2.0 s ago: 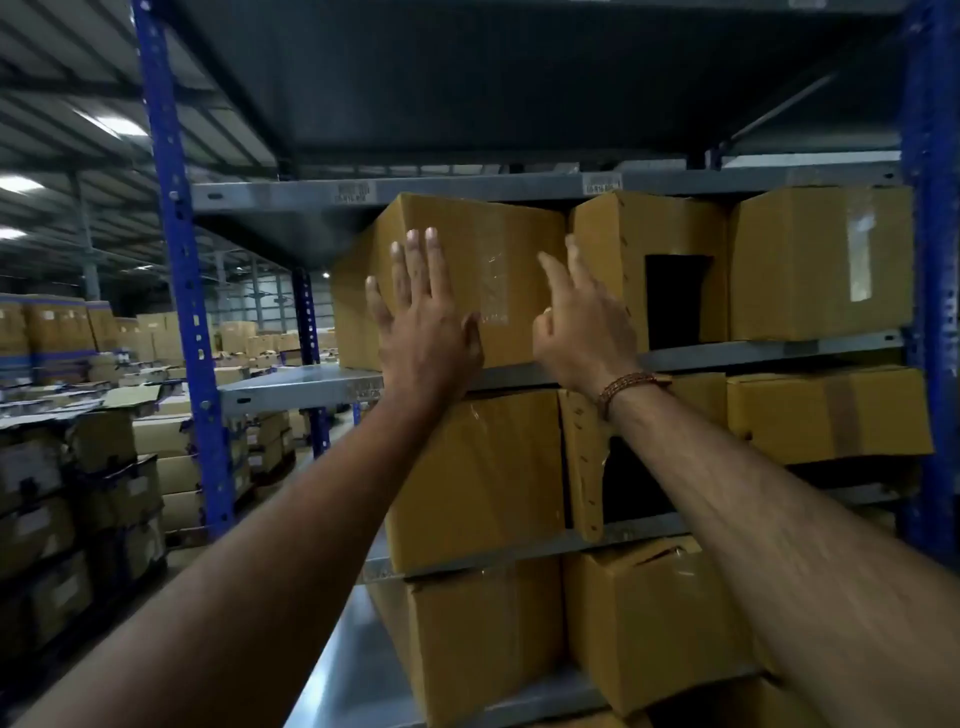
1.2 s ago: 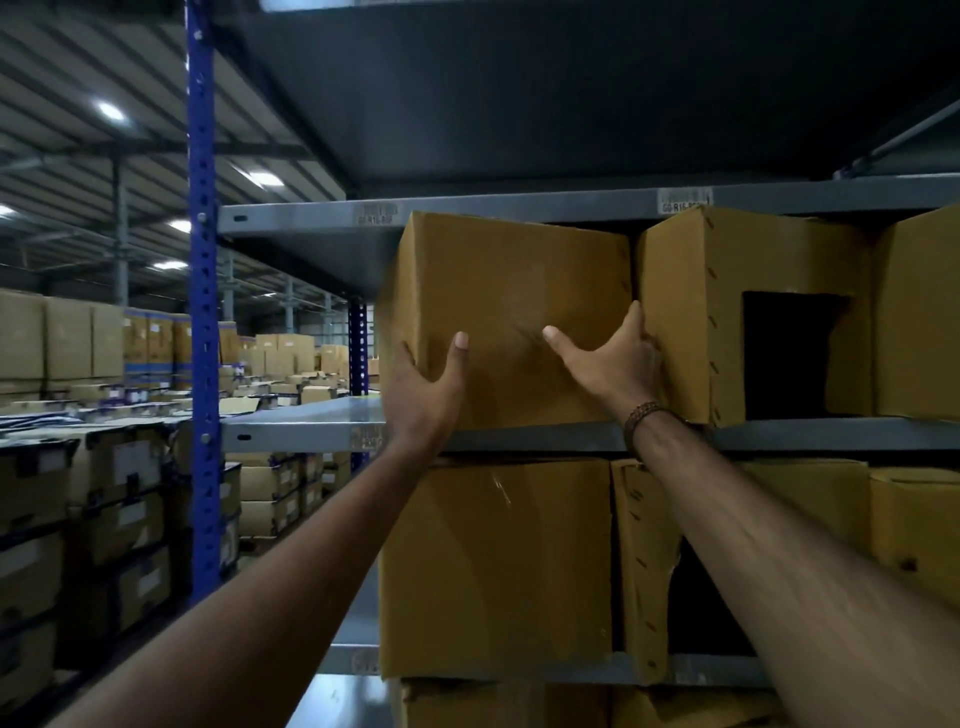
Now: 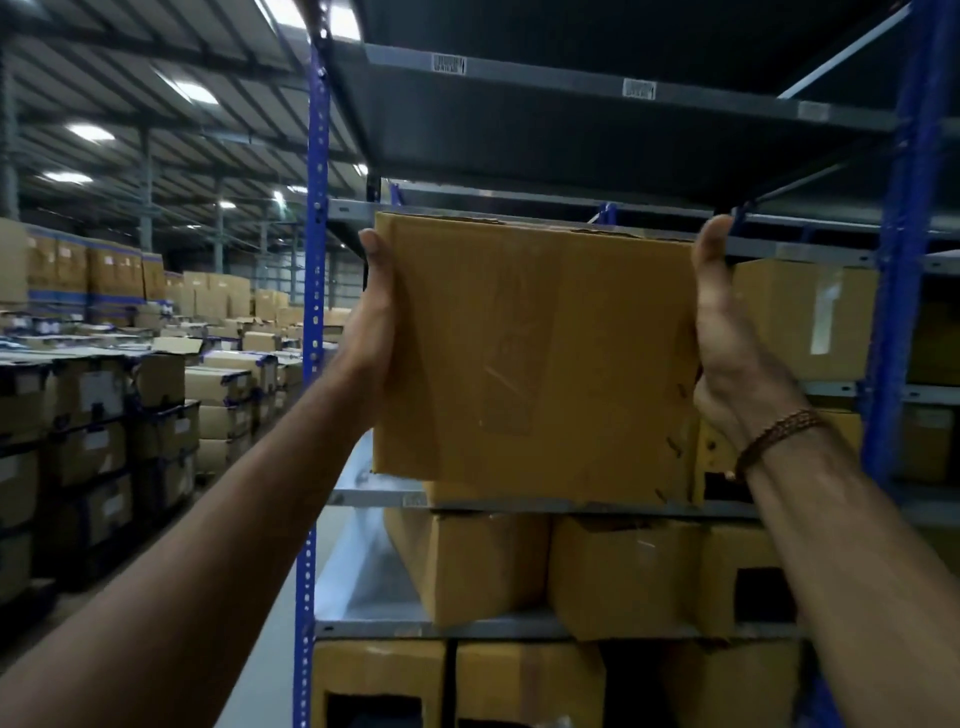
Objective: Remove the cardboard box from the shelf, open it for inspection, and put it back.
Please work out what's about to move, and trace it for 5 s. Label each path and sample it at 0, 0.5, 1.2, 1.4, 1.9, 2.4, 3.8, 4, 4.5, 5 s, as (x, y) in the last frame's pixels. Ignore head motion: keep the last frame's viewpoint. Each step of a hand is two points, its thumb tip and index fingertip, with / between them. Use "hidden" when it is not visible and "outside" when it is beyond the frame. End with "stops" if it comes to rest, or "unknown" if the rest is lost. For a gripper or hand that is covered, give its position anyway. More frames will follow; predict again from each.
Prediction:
cardboard box with wide cut-out: (535, 360) (620, 539) outside outside outside outside outside outside outside outside
left hand: (377, 232)/(425, 260) (343, 378)/(478, 418) outside outside outside outside outside outside outside outside
right hand: (717, 212)/(673, 262) (830, 556)/(776, 505) outside outside outside outside outside outside outside outside

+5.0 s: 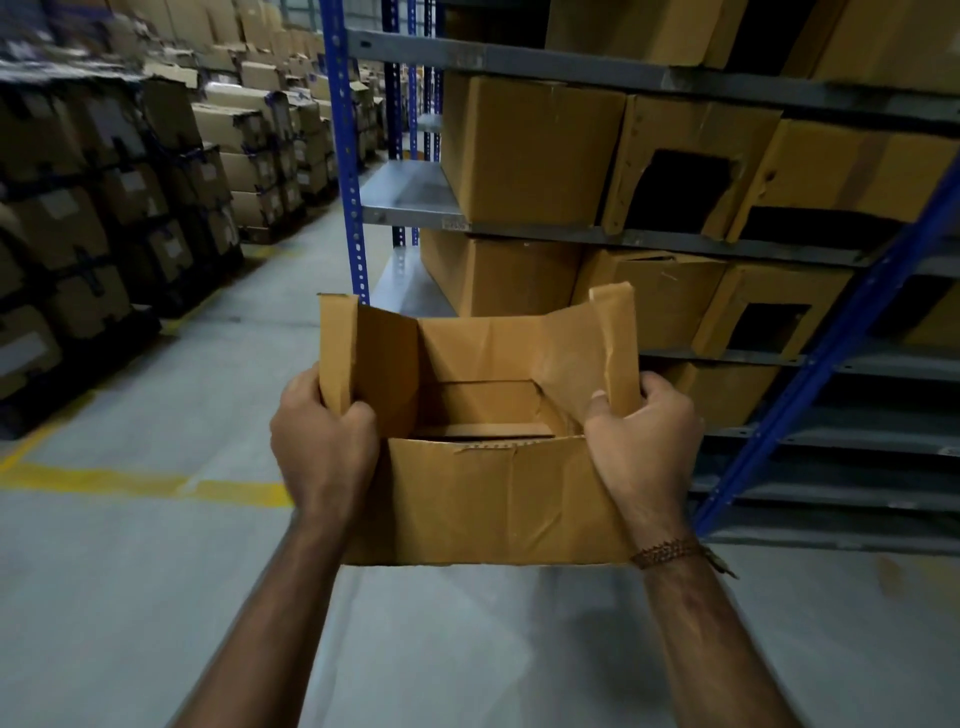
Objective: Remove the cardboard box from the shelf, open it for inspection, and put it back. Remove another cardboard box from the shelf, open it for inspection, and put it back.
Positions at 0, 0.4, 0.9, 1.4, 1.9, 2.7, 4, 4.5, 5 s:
cardboard box with wide cut-out: (483, 428) (501, 349) (527, 150) (551, 9) (522, 58) outside outside stops
cardboard box with square cut-out: (705, 35) (705, 35) (705, 35) (705, 35) (705, 35) (705, 35) (705, 35) outside outside
left hand: (354, 412)/(352, 401) (326, 313)/(319, 284) (323, 72)/(309, 44) outside (412, 15)/outside outside outside (773, 12)/outside (739, 15)/outside
right hand: (595, 394)/(601, 395) (669, 286)/(683, 272) (834, 33)/(829, 64) outside (673, 28)/(695, 19) outside outside outside (794, 4)/outside

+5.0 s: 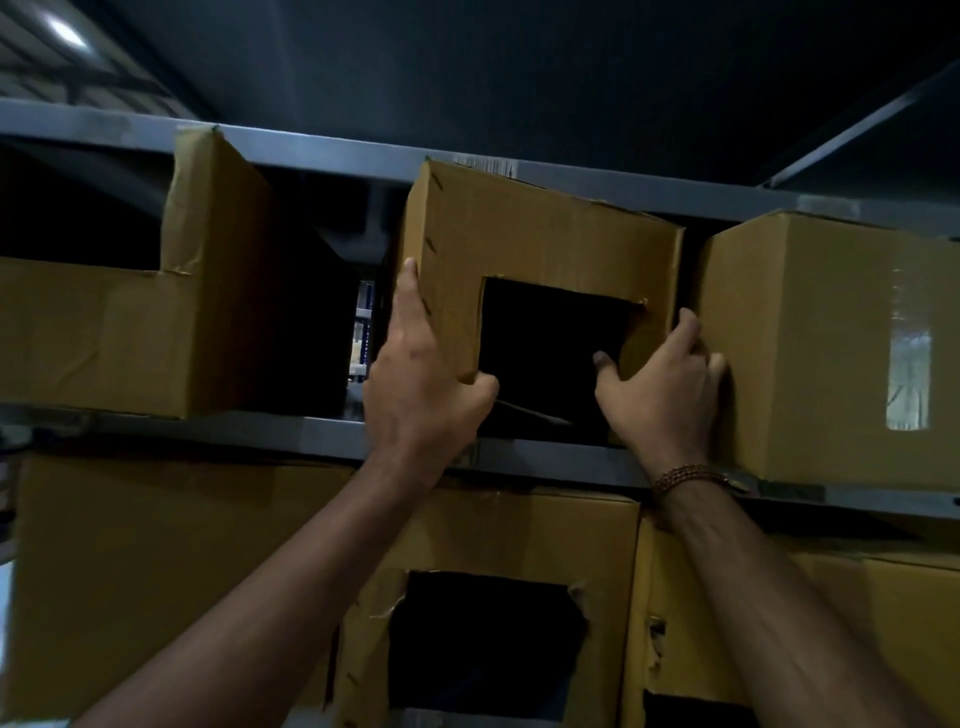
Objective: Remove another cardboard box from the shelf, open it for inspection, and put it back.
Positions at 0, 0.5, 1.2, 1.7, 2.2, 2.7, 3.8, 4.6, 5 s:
cardboard box with square cut-out: (543, 308) (502, 286) outside hidden hidden hidden hidden hidden hidden
left hand: (493, 369)/(403, 260) (413, 350)/(314, 226) unknown
right hand: (597, 353)/(689, 312) (601, 318)/(682, 302) outside unknown

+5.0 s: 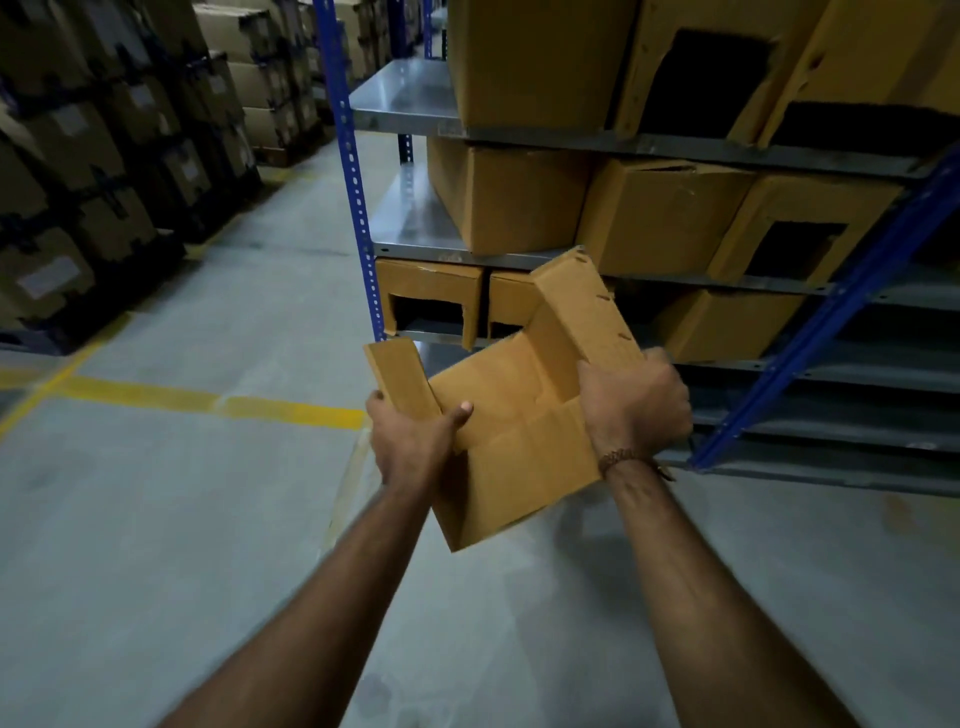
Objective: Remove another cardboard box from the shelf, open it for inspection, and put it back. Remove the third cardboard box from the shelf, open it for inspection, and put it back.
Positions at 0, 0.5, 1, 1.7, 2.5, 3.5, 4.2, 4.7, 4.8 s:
cardboard box with square cut-out: (510, 402) (650, 254) outside outside outside outside outside stops
left hand: (467, 398)/(383, 392) (551, 261)/(473, 201) outside outside outside outside outside outside outside
right hand: (580, 360)/(628, 367) (795, 226)/(872, 246) outside outside outside outside outside outside outside

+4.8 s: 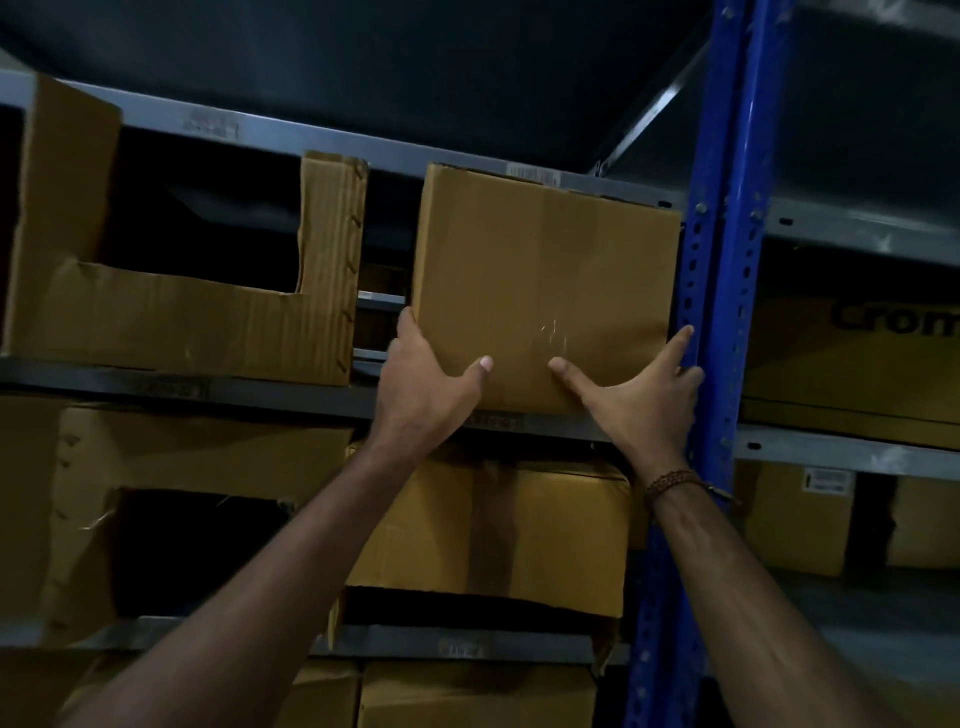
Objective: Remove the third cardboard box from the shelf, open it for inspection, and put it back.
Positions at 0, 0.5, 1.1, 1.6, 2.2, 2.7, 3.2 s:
taped cardboard box with torn lip: (546, 293) (569, 274) (506, 532) hidden hidden hidden hidden
left hand: (493, 359)/(412, 302) (486, 326)/(367, 266) unknown
right hand: (553, 359)/(690, 327) (617, 311)/(762, 290) unknown

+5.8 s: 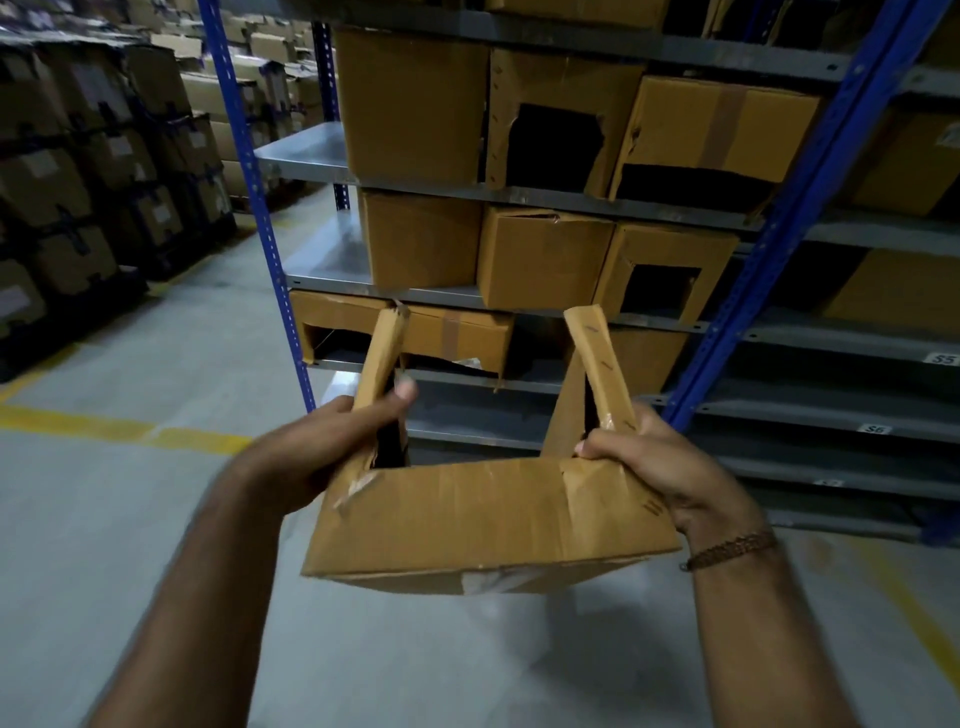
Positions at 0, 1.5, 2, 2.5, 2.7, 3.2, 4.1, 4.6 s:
taped cardboard box with torn lip: (487, 473) (706, 325) outside outside outside outside outside outside
left hand: (419, 395)/(396, 408) (537, 300)/(519, 250) (759, 90)/(748, 25) (771, 23)/outside (771, 51)/(764, 9) outside outside (810, 51)/outside
right hand: (565, 450)/(594, 416) (810, 329)/(856, 288) outside outside outside outside (871, 71)/(914, 25) (801, 72)/(822, 17)

